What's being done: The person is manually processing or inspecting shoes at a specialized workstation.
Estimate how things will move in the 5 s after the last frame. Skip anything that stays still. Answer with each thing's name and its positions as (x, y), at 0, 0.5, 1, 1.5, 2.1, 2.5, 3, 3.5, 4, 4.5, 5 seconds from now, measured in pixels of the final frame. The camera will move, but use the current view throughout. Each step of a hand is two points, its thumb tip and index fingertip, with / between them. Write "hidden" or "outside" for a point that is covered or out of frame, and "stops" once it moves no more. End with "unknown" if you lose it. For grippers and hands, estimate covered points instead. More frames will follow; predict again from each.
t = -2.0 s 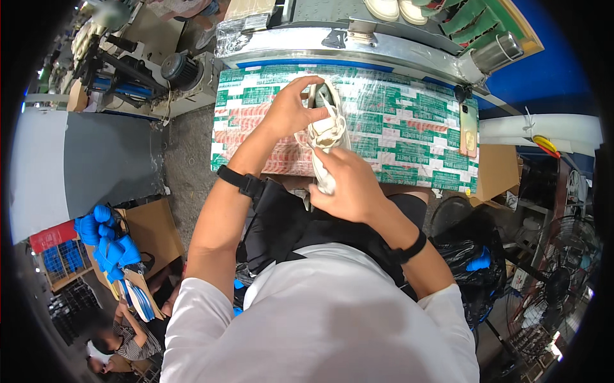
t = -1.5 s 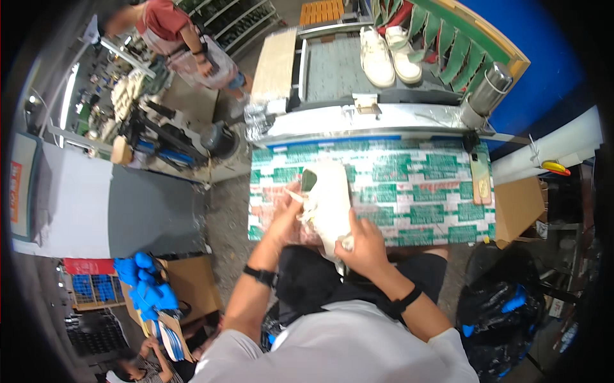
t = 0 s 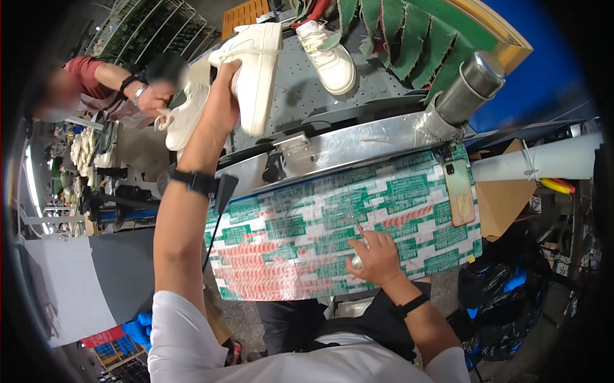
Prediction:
white sneaker: (253, 72) (294, 259) (298, 277) (303, 274) (303, 275) (294, 275) (302, 275) (301, 274) (302, 275) (291, 267) (223, 215)
lace hook tool with white handle: (360, 253) (361, 244) (327, 299) (312, 296) (323, 304) (348, 339) (330, 307) (308, 310) (311, 307) (334, 282) (342, 256)
left hand: (237, 65)/(256, 64) (304, 264)/(275, 245) (247, 237)/(239, 222) (302, 255)/(295, 220) (311, 259)/(302, 220) (287, 256)/(282, 228) (306, 255)/(298, 224) (308, 255)/(299, 223) (311, 257)/(302, 225) (271, 254)/(250, 216) (232, 231)/(203, 200)
right hand: (351, 257)/(353, 242) (354, 245)/(356, 227) (320, 301)/(316, 269) (300, 305)/(296, 275) (316, 305)/(310, 276) (336, 340)/(334, 310) (321, 311)/(320, 281) (304, 312)/(295, 282) (298, 315)/(298, 282) (321, 288)/(329, 257) (331, 262)/(333, 235)

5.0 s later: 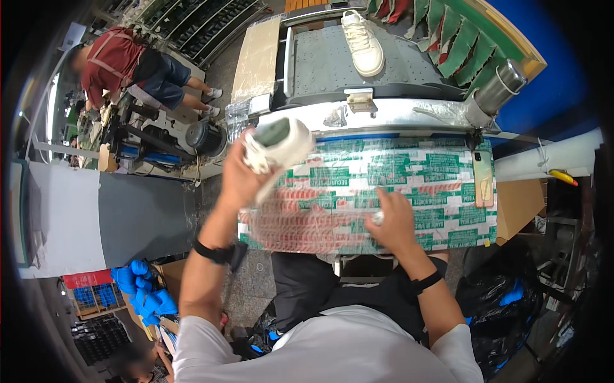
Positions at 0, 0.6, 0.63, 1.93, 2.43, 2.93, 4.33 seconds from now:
white sneaker: (278, 148) (259, 72) stops
white sneaker: (363, 45) (358, 47) (358, 48) (335, 213) (336, 215) (331, 213) (339, 211)
lace hook tool with white handle: (378, 215) (377, 222) (375, 223) (383, 243) (361, 248) (336, 241) (353, 241)
left hand: (281, 167)/(259, 133) (352, 39)/(333, 24) (360, 37)/(341, 31) (329, 200)/(322, 185) (332, 196)/(326, 190) (263, 147)/(259, 141) (341, 185)/(344, 162)
right hand: (365, 220)/(374, 193) (372, 222)/(377, 205) (371, 222)/(376, 205) (370, 248)/(383, 222) (347, 257)/(357, 221) (331, 243)/(330, 206) (347, 242)/(354, 205)

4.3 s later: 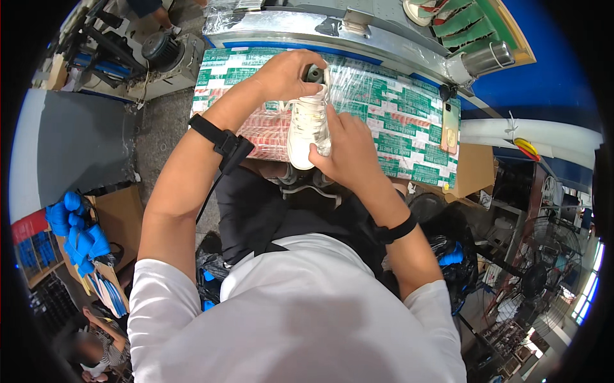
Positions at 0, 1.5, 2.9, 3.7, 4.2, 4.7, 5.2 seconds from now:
white sneaker: (308, 117) (304, 111) (275, 68) outside outside outside hidden
white sneaker: (417, 11) (417, 11) (417, 11) (417, 11) outside outside (309, 124)
lace hook tool with white handle: (323, 146) (303, 149) (341, 139) (350, 143) (345, 147) (347, 143) (371, 132)
left hand: (317, 89)/(324, 69) (319, 92)/(319, 66) (268, 77)/(249, 53) outside outside outside (317, 139)/(292, 114)
right hand: (316, 148)/(331, 108) (292, 154)/(304, 113) (331, 142)/(348, 113) (342, 145)/(350, 128) (338, 149)/(345, 134) (338, 146)/(346, 132) (357, 132)/(377, 107)

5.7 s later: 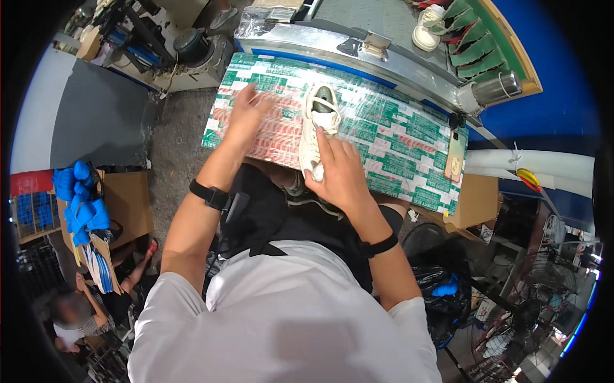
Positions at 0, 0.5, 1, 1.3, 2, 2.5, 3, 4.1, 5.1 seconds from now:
white sneaker: (319, 129) (317, 139) (319, 134) (318, 139) (320, 140) (320, 141) (314, 139) (287, 28) outside
white sneaker: (429, 28) (429, 28) (429, 28) (429, 28) (429, 28) (429, 28) (429, 28) (429, 28) (382, 4)
lace hook tool with white handle: (318, 170) (321, 170) (295, 194) (339, 163) (342, 175) (332, 183) (339, 176) (377, 151) (369, 159)
left hand: (273, 100)/(263, 87) (326, 116)/(327, 88) (323, 117)/(326, 89) (331, 123)/(328, 88) (331, 116)/(328, 91) (331, 117)/(326, 89) (327, 119)/(323, 91) (283, 32)/(274, 13) (387, 2)/(374, 7)
right hand: (311, 171)/(321, 128) (313, 175)/(323, 130) (287, 201)/(280, 168) (325, 164)/(344, 131) (329, 179)/(347, 142) (318, 184)/(334, 142) (322, 184)/(328, 154) (366, 152)/(378, 136) (361, 159)/(367, 147)

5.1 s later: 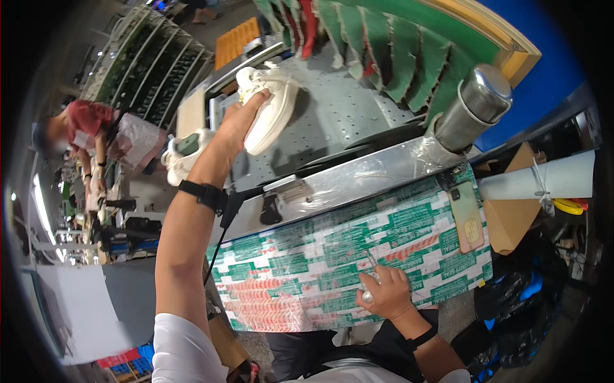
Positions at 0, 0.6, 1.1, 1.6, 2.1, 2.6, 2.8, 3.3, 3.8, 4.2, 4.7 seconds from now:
white sneaker: (269, 105) (305, 298) (312, 291) (309, 289) (314, 281) (315, 287) (316, 287) (313, 290) (315, 293) stops
lace hook tool with white handle: (371, 286) (375, 272) (366, 307) (316, 328) (300, 350) (331, 339) (361, 360) (326, 337) stops
left hand: (270, 97)/(270, 107) (315, 294)/(293, 284) (280, 285)/(270, 264) (285, 278)/(259, 252) (303, 288)/(293, 262) (302, 282)/(290, 263) (301, 279)/(289, 261) (303, 283)/(293, 264) stops
right hand: (363, 290)/(364, 277) (366, 273)/(368, 260) (350, 313)/(362, 281) (316, 323)/(296, 302) (290, 358)/(286, 332) (329, 338)/(323, 314) (348, 358)/(349, 333) (319, 339)/(318, 312) (319, 339)/(322, 309) (320, 338)/(318, 309) (326, 337)/(320, 313)

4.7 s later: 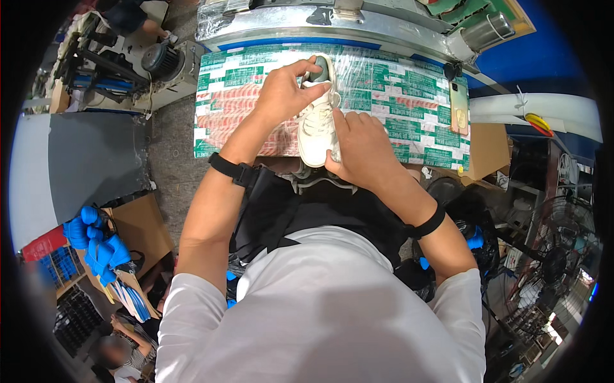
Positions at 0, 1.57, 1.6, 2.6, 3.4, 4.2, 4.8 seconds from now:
white sneaker: (318, 113) (317, 111) (316, 111) outside outside hidden hidden
white sneaker: hidden outside outside outside outside outside (308, 114)
lace hook tool with white handle: (336, 151) (366, 129) (367, 125) (376, 129) (370, 138) (373, 133) (374, 120)
left hand: (326, 89)/(317, 73) (334, 104)/(314, 72) (336, 107)/(306, 71) outside outside outside (312, 133)/(280, 104)
right hand: (329, 155)/(339, 114) (346, 135)/(364, 98) (350, 131)/(369, 97) (368, 132)/(377, 116) (360, 140)/(367, 126) (365, 135)/(371, 123) (369, 121)/(378, 105)

